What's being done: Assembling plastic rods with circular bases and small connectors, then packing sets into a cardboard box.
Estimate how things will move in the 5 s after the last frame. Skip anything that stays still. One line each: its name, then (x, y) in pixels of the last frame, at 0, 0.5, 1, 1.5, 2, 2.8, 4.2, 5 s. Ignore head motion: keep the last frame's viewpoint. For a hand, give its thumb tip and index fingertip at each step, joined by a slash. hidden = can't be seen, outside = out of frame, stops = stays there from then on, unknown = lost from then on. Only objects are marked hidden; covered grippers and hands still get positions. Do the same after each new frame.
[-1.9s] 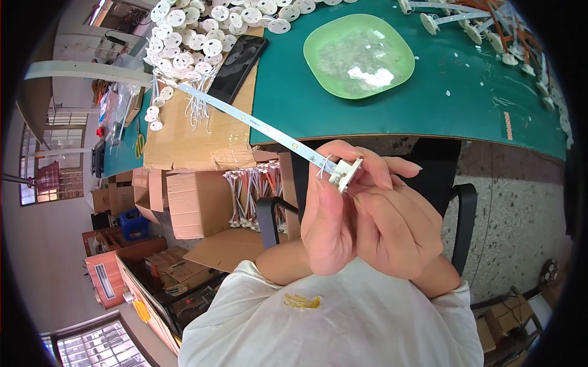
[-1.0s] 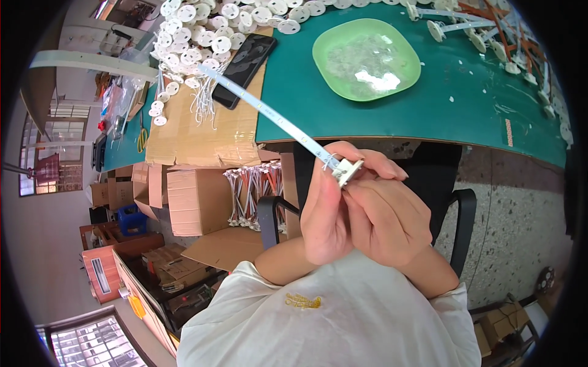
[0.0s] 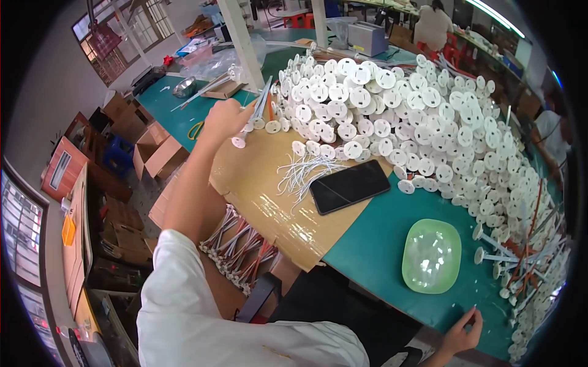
LED strip with round white base: hidden (521, 256) (529, 264) hidden (439, 306) (396, 301) (349, 218) (350, 308)
left hand: (255, 108)/(236, 117) (332, 220)/(335, 200) (355, 229)/(350, 227) (412, 308)/(427, 290) (390, 360)/(413, 321) (350, 355)/(374, 342) (411, 287)/(412, 281) outside/(377, 359)
right hand: (474, 311)/(476, 312) (484, 307)/(486, 307) (531, 267)/(535, 264) unknown

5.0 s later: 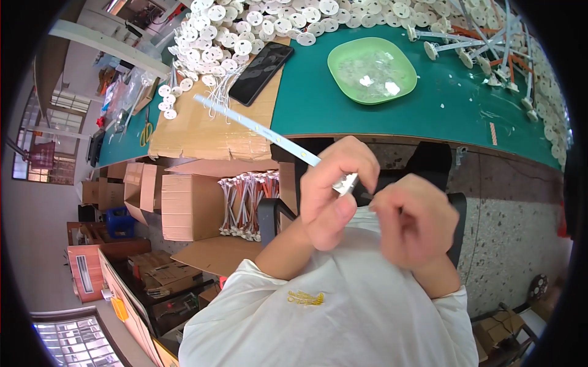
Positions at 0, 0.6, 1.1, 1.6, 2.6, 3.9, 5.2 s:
LED strip with round white base: (273, 137) (283, 153) (257, 141) (152, 95) hidden hidden hidden
LED strip with round white base: hidden hidden hidden hidden hidden (326, 132) (249, 4)
left hand: (358, 198)/(371, 187) (337, 192)/(364, 190) (354, 181)/(354, 172) (188, 110)/(185, 111) (233, 89)/(227, 79) (373, 200)/(381, 174) (341, 66)/(345, 48)
right hand: (380, 196)/(381, 197) (365, 201)/(367, 200) (358, 192)/(359, 181) (490, 123)/(491, 121) (505, 99)/(509, 101) (383, 204)/(395, 190) (358, 92)/(347, 64)

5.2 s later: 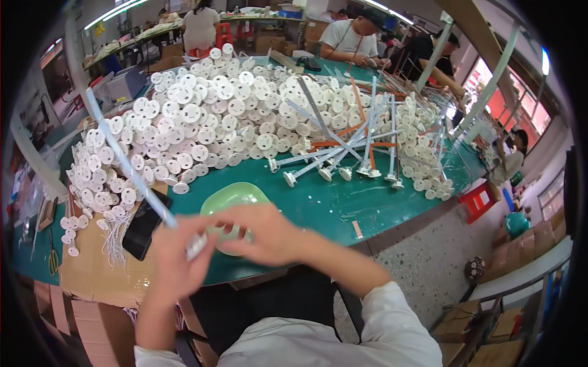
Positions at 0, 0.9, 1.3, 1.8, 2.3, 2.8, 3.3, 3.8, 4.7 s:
LED strip with round white base: (135, 176) (176, 162) (179, 162) (180, 168) (180, 167) (173, 168) (134, 180) (164, 187) (163, 195)
left hand: (213, 235)/(214, 220) (227, 201)/(224, 193) (232, 205)/(228, 196) (224, 198)/(223, 193) (226, 199)/(223, 193) (223, 197)/(215, 192) (208, 185)/(211, 177) (206, 202)/(220, 184) (197, 218)/(226, 192)
right hand: (230, 250)/(217, 227) (246, 199)/(244, 200) (240, 194)/(239, 194) (241, 195)/(236, 191) (242, 189)/(236, 184) (241, 194)/(240, 190) (244, 192)/(242, 188) (231, 203)/(231, 198) (231, 209)/(228, 203)

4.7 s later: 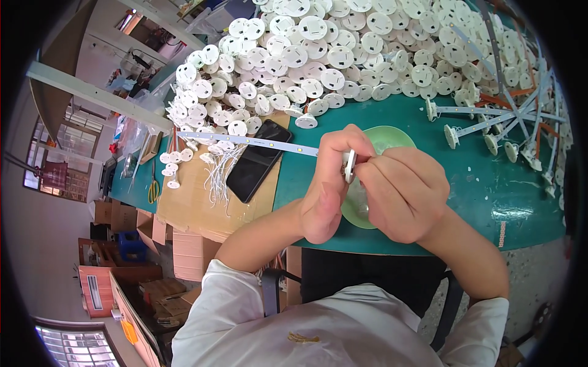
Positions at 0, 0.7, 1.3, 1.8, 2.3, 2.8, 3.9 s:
LED strip with round white base: (268, 144) (276, 157) (222, 147) (127, 147) (152, 147) hidden hidden
left hand: (317, 191)/(370, 148) (291, 209)/(366, 159) (344, 160)/(327, 138) (202, 148)/(201, 145) (175, 155)/(177, 149) (174, 160)/(176, 143) (367, 128)/(357, 134)
right hand: (373, 171)/(370, 165) (379, 181)/(371, 174) (389, 164)/(387, 153) (461, 166)/(459, 166) (512, 175)/(507, 182) (498, 171)/(501, 187) (486, 174)/(492, 180)

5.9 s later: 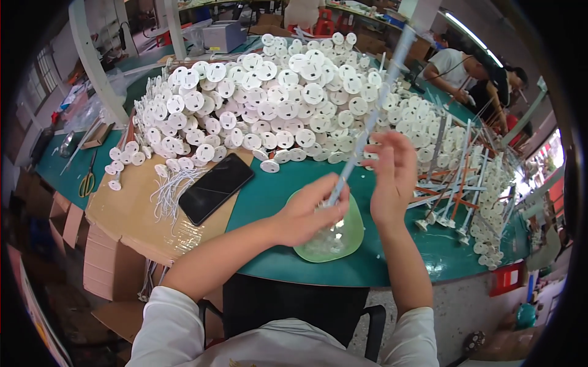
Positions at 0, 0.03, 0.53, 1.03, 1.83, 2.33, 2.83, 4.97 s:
LED strip with round white base: (369, 124) (357, 119) (318, 112) (324, 118) (325, 113) (296, 109) (220, 115) (268, 116)
left hand: (347, 213)/(345, 205) (346, 206)/(343, 199) (326, 176)/(329, 173) (325, 172)/(333, 168) (318, 166)/(328, 164) (330, 176)/(316, 141) (308, 162)/(316, 150) (324, 181)/(317, 177)
right hand: (372, 152)/(375, 141) (370, 155)/(379, 142) (328, 195)/(329, 187) (325, 198)/(329, 189) (328, 197)/(328, 189) (334, 188)/(332, 181) (331, 199)/(334, 178) (334, 189)/(334, 177)

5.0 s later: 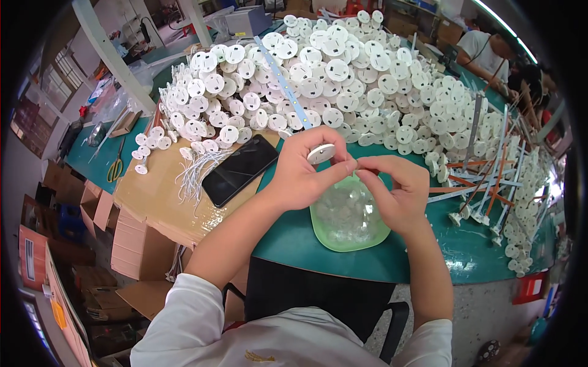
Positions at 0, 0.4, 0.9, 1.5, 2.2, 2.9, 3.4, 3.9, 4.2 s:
LED strip with round white base: (288, 94) (288, 99) (234, 140) (262, 150) (263, 145) (146, 93) (143, 112) hidden hidden
left hand: (352, 163)/(343, 159) (353, 175)/(350, 160) (319, 234)/(347, 193) (317, 223)/(355, 168) (340, 206)/(355, 162) (214, 126)/(217, 118) (156, 128)/(158, 128) (208, 102)/(206, 84) (340, 142)/(333, 146)
right hand: (362, 172)/(363, 159) (375, 167)/(375, 162) (364, 201)/(369, 201) (354, 195)/(359, 193) (350, 188)/(353, 182) (404, 149)/(406, 145) (404, 147)/(403, 148) (396, 151)/(397, 154) (451, 183)/(454, 185)

